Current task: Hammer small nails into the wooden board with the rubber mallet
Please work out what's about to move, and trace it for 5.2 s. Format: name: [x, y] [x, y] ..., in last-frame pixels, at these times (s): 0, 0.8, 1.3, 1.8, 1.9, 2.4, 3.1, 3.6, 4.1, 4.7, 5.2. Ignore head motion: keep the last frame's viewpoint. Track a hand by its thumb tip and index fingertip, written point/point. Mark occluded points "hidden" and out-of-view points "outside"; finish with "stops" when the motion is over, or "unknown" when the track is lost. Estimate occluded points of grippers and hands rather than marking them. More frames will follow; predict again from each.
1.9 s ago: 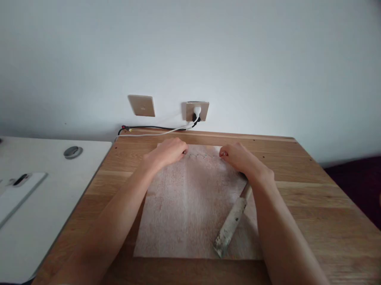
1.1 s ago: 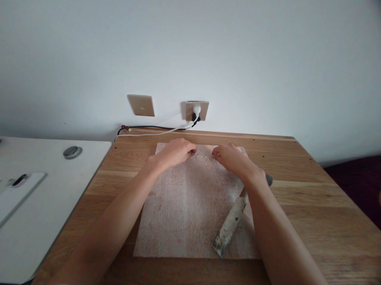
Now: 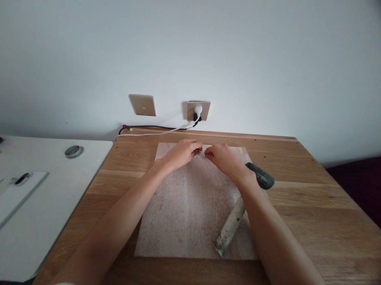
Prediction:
bunch of small nails: [202, 154] hidden hidden [205, 156] [203, 159] [174, 138] hidden hidden hidden hidden hidden
left hand: [197, 151]/[200, 155] [195, 154]/[200, 159] [207, 143]/[205, 142] [210, 145]/[211, 145] [211, 146]/[211, 147] [179, 127]/[176, 130] [214, 145]/[202, 155] [218, 177]/[206, 185] [215, 179]/[207, 180] [210, 179]/[207, 181] [208, 176]/[207, 180]
right hand: [208, 155]/[204, 159] [212, 151]/[205, 153] [217, 146]/[210, 147] [210, 150]/[200, 151] [211, 149]/[200, 151] [217, 137]/[208, 137] [219, 137]/[210, 136] [219, 138]/[211, 137] [217, 140]/[209, 137] stops

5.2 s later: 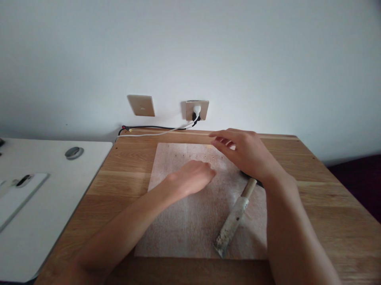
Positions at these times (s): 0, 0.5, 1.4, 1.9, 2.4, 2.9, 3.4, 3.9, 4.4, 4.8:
light wooden board: [201, 195] [201, 195] [201, 195] [201, 195] [201, 195] [189, 190] [152, 182] [170, 187] [208, 201] [207, 200]
left hand: [208, 176]/[206, 180] [207, 176]/[207, 180] [202, 171]/[204, 177] [196, 168]/[195, 163] [144, 215]/[148, 194] [136, 203]/[137, 191] [101, 192]/[98, 184] [125, 197]/[121, 184] [158, 209]/[160, 194] [164, 215]/[162, 199]
right hand: [214, 141]/[206, 139] [214, 142]/[206, 139] [214, 142]/[206, 138] [223, 137]/[214, 133] [273, 211]/[273, 202] [251, 214]/[253, 204] [203, 212]/[204, 195] [224, 215]/[223, 199] [273, 227]/[271, 205] [256, 211]/[241, 198]

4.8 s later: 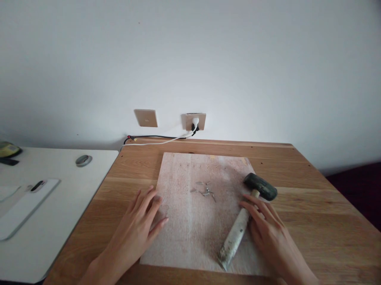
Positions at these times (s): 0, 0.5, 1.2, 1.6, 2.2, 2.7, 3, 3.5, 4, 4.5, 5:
light wooden board: [207, 206] [204, 194] stops
rubber mallet: [245, 213] [245, 213] [177, 195] [133, 191] [129, 191] [129, 190] [119, 187] [125, 181] [133, 178] [149, 171] [151, 172]
small nail: hidden hidden hidden [203, 168] [203, 168] [203, 168] [202, 167] [180, 156] [178, 157] hidden hidden
left hand: [165, 219]/[164, 204] [177, 260]/[183, 209] [184, 220]/[186, 204] [144, 201]/[151, 191] [142, 198]/[139, 210] [139, 198]/[133, 213] [130, 194]/[132, 203] [134, 190]/[130, 206] [142, 189]/[137, 203] [154, 180]/[146, 192] [154, 180]/[146, 192]
right hand: [254, 216]/[239, 204] [247, 200]/[233, 189] [199, 193]/[177, 182] [226, 187]/[224, 189] [219, 185]/[221, 190] [215, 177]/[207, 173] [205, 168]/[201, 170] [183, 156]/[178, 157] [180, 158]/[177, 157] [194, 158]/[190, 153] [199, 174]/[198, 176]

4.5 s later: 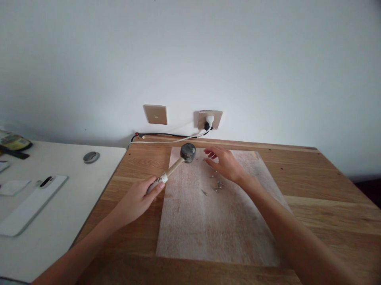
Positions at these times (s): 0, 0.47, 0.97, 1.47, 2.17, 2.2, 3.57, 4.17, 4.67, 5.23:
rubber mallet: [163, 178] [163, 179] [160, 176] [162, 179] [174, 174] [175, 174] [170, 176] [182, 174] [172, 174] [171, 177]
small nail: [213, 176] [211, 177] [199, 160] [195, 157] hidden hidden hidden hidden hidden hidden
small nail: hidden hidden hidden hidden hidden hidden hidden hidden [218, 168] [209, 159]
left hand: [165, 184]/[155, 196] [164, 184]/[156, 196] [162, 181]/[157, 194] [163, 184]/[158, 196] [175, 180]/[169, 190] [176, 180]/[170, 190] [171, 181]/[165, 193] [182, 179]/[175, 189] [173, 178]/[165, 190] [170, 183]/[165, 193]
right hand: [206, 159]/[202, 154] [212, 178]/[210, 180] [205, 159]/[198, 161] [200, 159]/[192, 158] [210, 158]/[208, 150] [212, 159]/[209, 153] [204, 160]/[201, 157] [228, 171]/[220, 170] [224, 170]/[217, 169] [213, 159]/[210, 160]

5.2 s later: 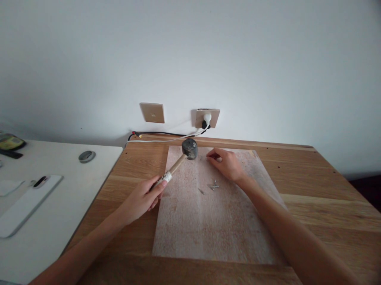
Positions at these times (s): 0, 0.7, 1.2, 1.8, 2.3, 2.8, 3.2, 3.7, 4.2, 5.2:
rubber mallet: [167, 177] [169, 175] [188, 169] [180, 170] [170, 175] [169, 176] [171, 176] [190, 172] [196, 169] [179, 177]
small nail: hidden hidden hidden hidden [222, 161] [215, 157] [214, 158] hidden hidden hidden
left hand: [167, 182]/[162, 192] [168, 181]/[163, 192] [187, 175]/[180, 184] [181, 176]/[174, 185] [169, 181]/[166, 190] [169, 181]/[163, 192] [170, 181]/[164, 192] [191, 178]/[183, 187] [197, 174]/[188, 183] [179, 183]/[172, 194]
right hand: [211, 158]/[208, 159] [210, 159]/[208, 156] [220, 161]/[219, 153] [219, 181]/[213, 186] [227, 163]/[222, 164] [219, 158]/[213, 157] [219, 159]/[212, 157] [215, 158]/[216, 158] [231, 170]/[228, 166] [230, 161]/[223, 163]

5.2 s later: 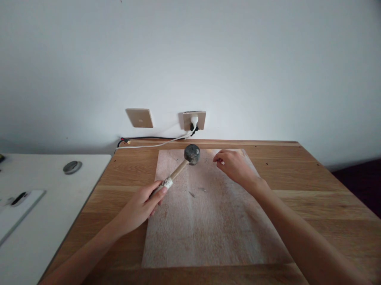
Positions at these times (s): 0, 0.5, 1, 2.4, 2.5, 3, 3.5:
rubber mallet: [168, 182] [170, 181] [176, 181] [189, 175] [187, 175] [182, 175] [182, 176]
left hand: [167, 189]/[161, 200] [170, 188]/[163, 199] [175, 187]/[170, 198] [190, 180]/[183, 190] [187, 180]/[180, 190] [181, 181]/[174, 193] [181, 182]/[174, 193]
right hand: [220, 162]/[213, 165] [216, 160]/[210, 154] [216, 160]/[210, 153] [213, 200]/[203, 199] [217, 199]/[210, 200] [225, 201]/[217, 203] [223, 195]/[217, 197]

